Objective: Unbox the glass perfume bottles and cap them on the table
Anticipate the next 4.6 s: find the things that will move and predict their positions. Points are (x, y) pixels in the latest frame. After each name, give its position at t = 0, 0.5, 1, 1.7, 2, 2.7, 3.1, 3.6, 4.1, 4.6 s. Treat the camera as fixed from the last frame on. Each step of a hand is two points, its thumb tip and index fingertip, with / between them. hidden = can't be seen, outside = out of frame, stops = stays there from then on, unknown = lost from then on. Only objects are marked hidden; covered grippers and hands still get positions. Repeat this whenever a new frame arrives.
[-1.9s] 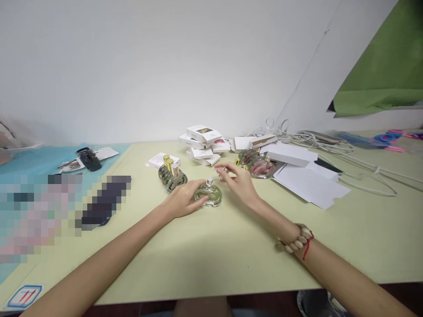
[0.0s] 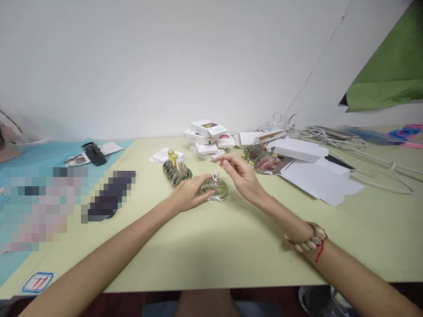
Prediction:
round green glass perfume bottle: (214, 189) (214, 189) (215, 190) (214, 189) (215, 189) (211, 191) (207, 189) (206, 184) (188, 183) (172, 183)
silver perfume cap: hidden hidden (224, 166) (229, 164) (223, 164) (215, 174) (204, 172) (193, 171) (183, 170) (174, 167)
left hand: (213, 193)/(215, 178) (213, 193)/(213, 177) (213, 193)/(214, 177) (213, 193)/(214, 178) (213, 192)/(215, 177) (213, 193)/(211, 178) (209, 193)/(206, 185) (208, 195)/(216, 186) (210, 193)/(212, 192) (203, 186)/(201, 188)
right hand: (225, 164)/(215, 163) (219, 173)/(215, 177) (229, 159)/(223, 159) (225, 166)/(218, 158) (229, 160)/(225, 154) (213, 182)/(202, 183) (214, 186)/(205, 185) (211, 188)/(217, 185) (215, 190)/(209, 190) (260, 160)/(263, 151)

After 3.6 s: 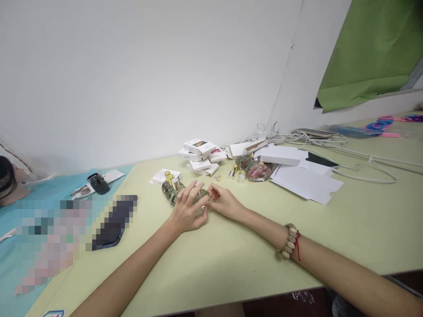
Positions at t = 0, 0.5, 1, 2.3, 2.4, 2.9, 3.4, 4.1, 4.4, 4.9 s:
round green glass perfume bottle: (201, 200) (185, 201) (171, 202) stops
silver perfume cap: (187, 189) (179, 189) (171, 187) stops
round pink glass perfume bottle: (258, 173) (258, 173) hidden (204, 204) (205, 205) (205, 204) (204, 204) (207, 206) stops
small gold spray nozzle: hidden (218, 179) (218, 179) hidden hidden (216, 181) (210, 182) (201, 196) stops
left hand: (204, 210)/(209, 201) (206, 208)/(208, 207) (200, 201)/(199, 204) (206, 206)/(204, 190) (207, 206)/(204, 191) (207, 207)/(205, 196) (208, 209)/(207, 196) (210, 211)/(208, 199) (210, 211)/(209, 197) (210, 211)/(209, 195)
right hand: (206, 203)/(211, 199) (211, 204)/(206, 204) (248, 170)/(249, 161) (211, 194)/(208, 184) (214, 196)/(214, 180) (218, 191)/(213, 182) (210, 185)/(208, 181) (203, 195)/(200, 193) stops

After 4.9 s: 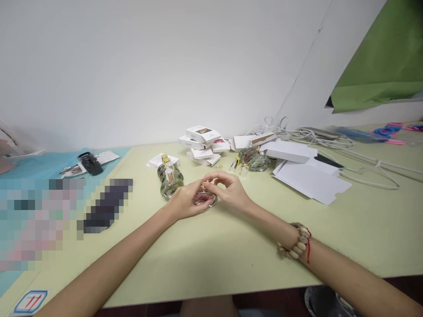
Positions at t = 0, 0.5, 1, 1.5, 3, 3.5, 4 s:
gold perfume cap: (236, 164) (236, 164) (236, 164) (236, 164) (202, 182) (206, 184) hidden
left hand: (211, 201)/(211, 185) (211, 202)/(211, 182) (211, 201)/(207, 189) (210, 202)/(207, 190) (210, 200)/(203, 184) (203, 198)/(201, 178) (211, 201)/(221, 191)
right hand: (206, 183)/(204, 181) (206, 186)/(203, 182) (217, 172)/(211, 167) (248, 177)/(240, 170) (207, 185)/(201, 174) (206, 192)/(200, 179) (205, 200)/(194, 190)

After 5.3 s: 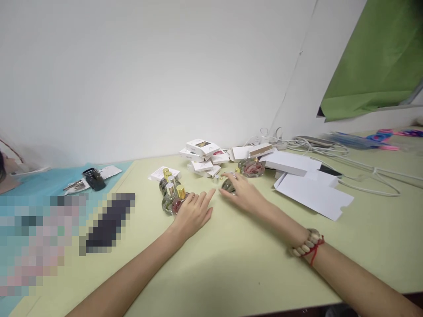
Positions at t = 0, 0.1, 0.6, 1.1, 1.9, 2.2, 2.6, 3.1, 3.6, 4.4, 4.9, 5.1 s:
round green glass perfume bottle: (229, 186) (218, 193) (213, 203) (212, 202) (221, 211) stops
small silver spray nozzle: hidden hidden hidden hidden (220, 188) (223, 193) (221, 201) stops
silver perfume cap: (231, 178) (231, 178) hidden hidden hidden hidden hidden hidden hidden hidden (220, 188) (222, 183)
left hand: (212, 209)/(215, 191) (214, 211)/(215, 190) (216, 213)/(215, 190) (215, 211)/(206, 190) (218, 218)/(214, 211) (220, 218)/(212, 215) (220, 219)/(213, 213) (219, 219)/(213, 213) (220, 219)/(213, 212) (219, 219)/(214, 211) (220, 219)/(213, 214) (220, 219)/(213, 214)
right hand: (223, 191)/(223, 177) (214, 197)/(212, 178) (225, 187)/(222, 178) (237, 184)/(235, 175) (222, 187)/(215, 184) (224, 193)/(219, 191) (224, 203)/(217, 198) (225, 207)/(217, 196) (238, 182)/(233, 168) (227, 184)/(224, 169) (218, 187)/(218, 185) (222, 179)/(218, 177)

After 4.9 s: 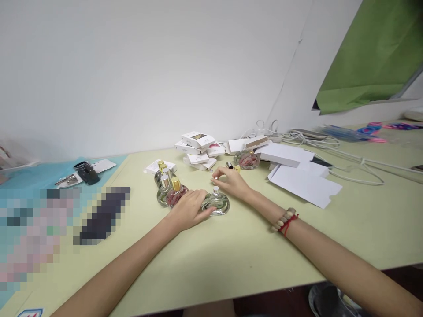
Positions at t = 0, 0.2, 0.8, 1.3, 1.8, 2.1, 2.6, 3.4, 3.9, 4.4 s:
round green glass perfume bottle: (216, 203) (217, 203) (215, 204) (211, 195) (192, 196) (183, 198) (177, 194) stops
silver perfume cap: (215, 179) (217, 173) (217, 187) (209, 184) (194, 186) (186, 185) (182, 182) (174, 182) stops
round pink glass perfume bottle: (249, 161) (249, 161) (249, 161) (249, 161) (249, 161) (248, 161) (247, 160) (246, 160) (210, 183) (209, 192)
left hand: (215, 209)/(208, 204) (215, 209)/(208, 205) (215, 210)/(213, 197) (207, 213)/(213, 193) (213, 210)/(226, 200) (200, 202)/(204, 204) (197, 199)/(198, 200) (201, 198)/(192, 191) (206, 201)/(202, 175) (210, 202)/(207, 179)
right hand: (213, 179)/(213, 177) (217, 170)/(213, 168) (206, 190)/(214, 192) (208, 211)/(201, 192) (205, 206)/(196, 194) (236, 167)/(228, 158) (246, 163)/(252, 149) (246, 162)/(250, 153) (208, 188)/(206, 176) (216, 177)/(211, 172)

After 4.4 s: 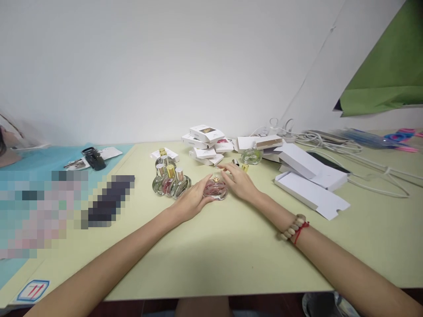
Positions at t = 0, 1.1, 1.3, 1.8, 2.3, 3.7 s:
gold perfume cap: (245, 167) hidden hidden hidden (244, 166) (217, 177)
right hand: (223, 174)/(217, 168) (221, 172)/(215, 171) (219, 176)/(213, 173) (219, 178)/(213, 176) (240, 168)/(239, 160) (221, 190)/(212, 171)

